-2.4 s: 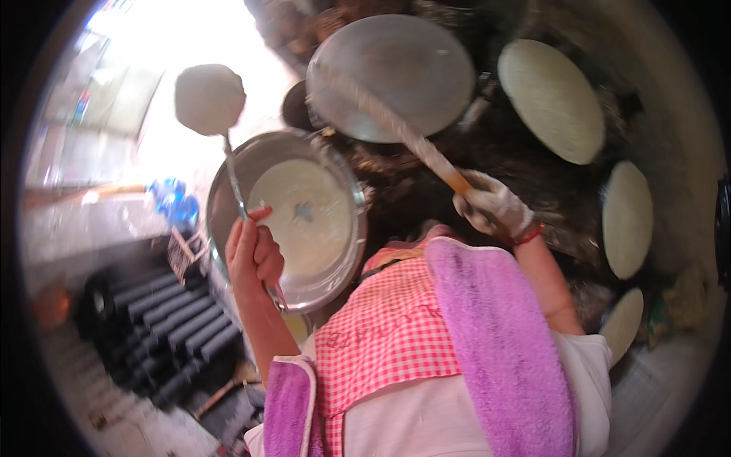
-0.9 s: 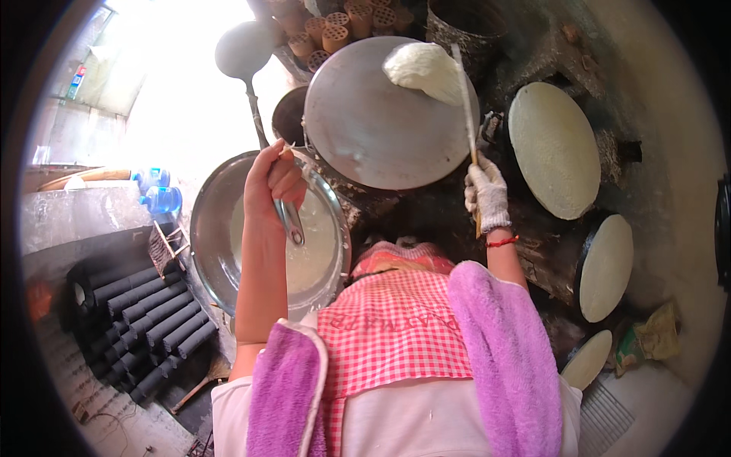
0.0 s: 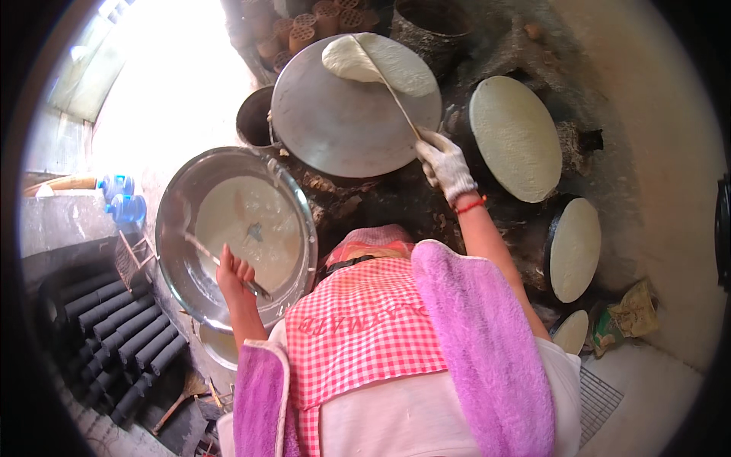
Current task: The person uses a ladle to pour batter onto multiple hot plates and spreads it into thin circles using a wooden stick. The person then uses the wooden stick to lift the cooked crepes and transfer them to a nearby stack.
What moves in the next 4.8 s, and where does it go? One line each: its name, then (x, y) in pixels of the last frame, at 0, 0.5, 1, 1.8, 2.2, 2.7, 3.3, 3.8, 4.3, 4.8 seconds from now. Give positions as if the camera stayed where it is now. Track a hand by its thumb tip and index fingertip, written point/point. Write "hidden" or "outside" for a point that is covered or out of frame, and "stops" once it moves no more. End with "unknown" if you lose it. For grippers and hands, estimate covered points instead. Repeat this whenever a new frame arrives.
metal ladle: (206, 251) (205, 281) (218, 289) (208, 276) (218, 216) (269, 177) (266, 177) (202, 295) (204, 285) (261, 245)
long flat wooden stick: (394, 96) (400, 88) (342, 86) (342, 80) (356, 91) (343, 118) (372, 168) (360, 184) (374, 172) (400, 107)
left hand: (222, 247)/(227, 259) (235, 290)/(230, 280) (243, 294)/(241, 283) (231, 283)/(231, 273) (234, 238)/(230, 227) (290, 224)/(271, 204) (273, 236)/(274, 209) (213, 310)/(218, 297) (217, 298)/(222, 284) (270, 265)/(280, 245)
right hand: (419, 143)/(417, 133) (416, 120)/(409, 113) (373, 121)/(369, 117) (393, 88)/(383, 81) (405, 97)/(393, 89) (406, 132)/(394, 123) (358, 191)/(357, 190) (369, 226)/(367, 233) (405, 213)/(414, 215) (414, 136)/(407, 147)

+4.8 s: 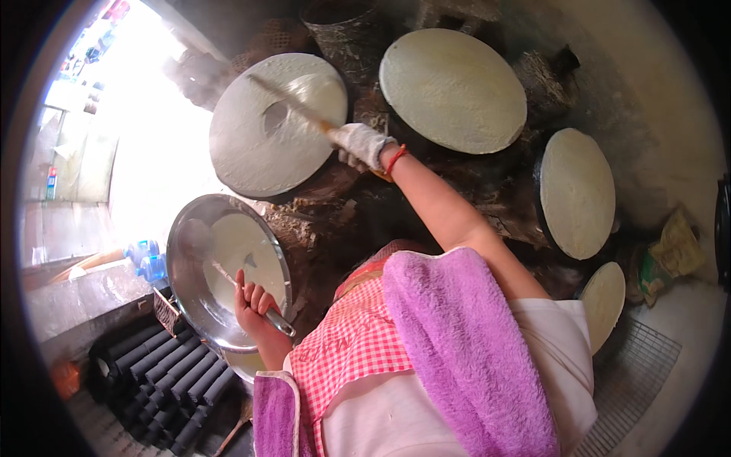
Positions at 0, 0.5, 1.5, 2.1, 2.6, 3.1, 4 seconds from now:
metal ladle: (223, 272) (195, 291) (259, 203) (189, 178) (175, 223) (235, 233) (453, 224)
long flat wooden stick: (306, 113) (340, 129) (326, 145) (270, 186) (345, 157) (436, 84) (511, 303)
left hand: (234, 287)/(239, 269) (240, 389)/(227, 375) (264, 214)/(270, 210) (172, 212)/(192, 188) (156, 244)/(180, 232) (215, 264)/(243, 248) (415, 221)/(444, 226)
right hand: (328, 134)/(333, 145) (357, 158)/(354, 148) (348, 176)/(345, 170) (318, 204)/(313, 190) (366, 208)/(369, 188) (447, 128)/(452, 118) (479, 325)/(479, 321)

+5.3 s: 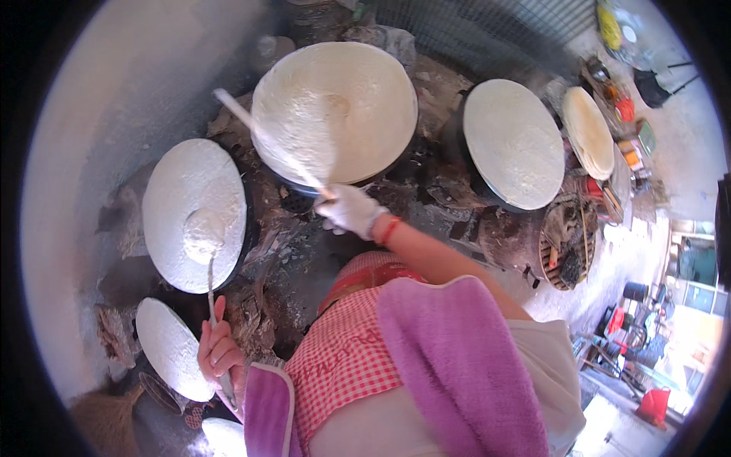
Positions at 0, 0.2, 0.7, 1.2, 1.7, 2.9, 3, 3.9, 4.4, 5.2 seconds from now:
metal ladle: (210, 283) (199, 280) (148, 236) (139, 258) (180, 230) (386, 92) (384, 84) (237, 150) (202, 232) (228, 274)
long flat wooden stick: (280, 149) (314, 77) (434, 51) (422, 43) (531, 48) (580, 124) (582, 127) (365, 90) (408, 99) (376, 88)
large thin round crepe: (335, 113) (335, 116) (337, 117) (335, 106) (395, 87) (588, 129) stops
left hand: (203, 324)/(222, 300) (190, 320)/(210, 294) (168, 308)/(189, 270) (152, 304)/(159, 264) (166, 259)/(186, 235) (359, 117)/(396, 114) (357, 98)/(390, 99) (250, 157)/(250, 150) (229, 263)/(225, 247) (278, 294)/(262, 284)
right hand: (324, 206)/(326, 208) (338, 162)/(336, 160) (409, 80)/(411, 77) (409, 73)/(412, 65) (516, 56)/(512, 48) (580, 162)/(581, 154) (576, 165)/(579, 154) (383, 141)/(384, 128) (401, 138)/(400, 130) (397, 107)/(389, 104)

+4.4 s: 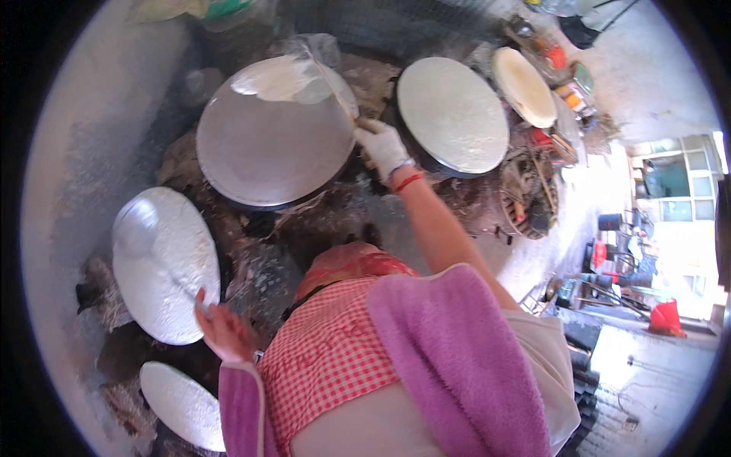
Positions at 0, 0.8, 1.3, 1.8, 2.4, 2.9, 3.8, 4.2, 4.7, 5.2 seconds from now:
metal ladle: (177, 280) (213, 313) (218, 352) (205, 343) (186, 289) (212, 233) (199, 358) (216, 392) (224, 378) (244, 374)
long flat wooden stick: (339, 97) (306, 94) (260, 110) (251, 139) (261, 91) (261, 144) (243, 213) (332, 153) (350, 135) (355, 99)
left hand: (211, 302)/(203, 289) (267, 319)/(248, 314) (271, 344)/(253, 344) (256, 337)/(240, 337) (227, 306)/(214, 299) (246, 269)/(223, 260) (231, 368)/(228, 353) (236, 394)/(233, 381) (248, 380)/(244, 366) (271, 370)/(265, 356)
right hand: (342, 135)/(338, 128) (330, 108)/(322, 107) (304, 123)/(298, 126) (313, 118)/(298, 115) (320, 97)/(311, 94) (321, 127)/(310, 128) (254, 230)/(258, 238) (357, 177)/(360, 188) (384, 167)/(387, 171) (376, 129)/(367, 120)

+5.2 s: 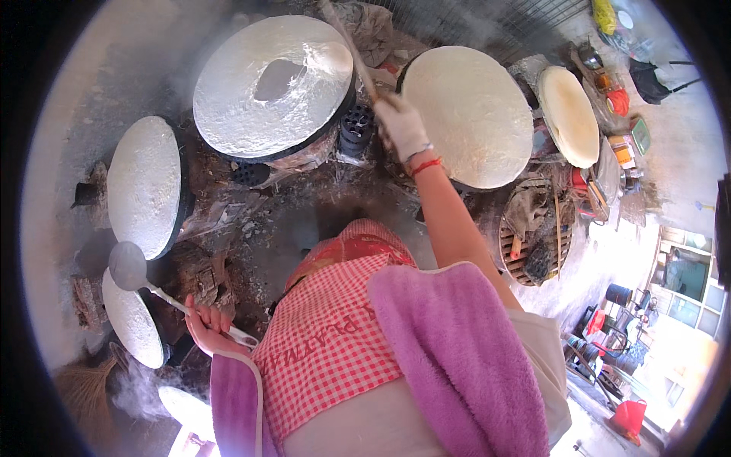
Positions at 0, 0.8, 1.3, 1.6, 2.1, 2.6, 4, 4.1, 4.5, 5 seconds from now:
metal ladle: (166, 297) (182, 230) (249, 182) (239, 172) (200, 310) (230, 423) (170, 377) (170, 395) (183, 407) (226, 441)
long flat wooden stick: (360, 69) (336, 78) (323, 127) (325, 129) (302, 122) (168, 307) (170, 333) (162, 337) (146, 310) (166, 334)
left hand: (188, 304)/(191, 290) (197, 259)/(200, 244) (256, 188)/(265, 188) (228, 191)/(242, 170) (215, 335)/(217, 318) (248, 431)/(242, 422) (176, 381)/(174, 372) (177, 402)/(170, 393) (196, 419)/(190, 405) (238, 450)/(228, 439)
right hand: (372, 105)/(370, 95) (347, 108)/(349, 100) (342, 150)/(336, 143) (344, 145)/(335, 137) (332, 159)/(327, 146) (207, 303)/(190, 293) (199, 326)/(187, 319) (193, 329)/(180, 321) (176, 310)/(164, 303) (193, 322)/(183, 317)

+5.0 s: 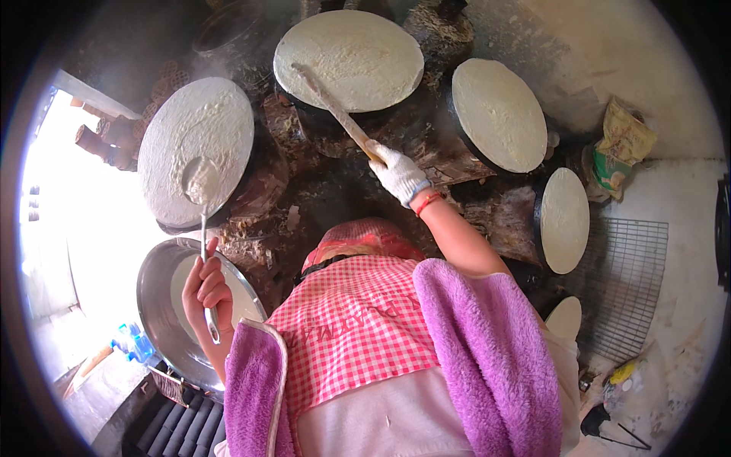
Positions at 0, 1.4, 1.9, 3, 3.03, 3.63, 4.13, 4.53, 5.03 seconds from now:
metal ladle: (203, 232) (201, 178) (196, 173) (207, 168) (209, 166) (202, 153) (198, 174) (186, 211) (212, 189)
long flat wooden stick: (340, 115) (380, 82) (331, 4) (409, 10) (411, 10) (429, 39) outside outside (603, 145)
large thin round crepe: (348, 61) (348, 61) (348, 61) (351, 67) (351, 67) (347, 69) (351, 50) (344, 29) (498, 152)
left hand: (196, 258)/(212, 236) (191, 219)/(211, 195) (184, 224)/(203, 199) (198, 214)/(220, 188) (198, 211)/(220, 186) (200, 202)/(214, 185) (186, 219)/(202, 195) (180, 254)/(192, 226) (222, 253)/(222, 215)
right hand: (374, 163)/(372, 147) (391, 111)/(398, 115) (337, 45)/(337, 47) (405, 24)/(398, 17) (406, 24)/(399, 18) (418, 55)/(421, 50) (411, 16)/(416, 11) outside (580, 161)/(579, 151)

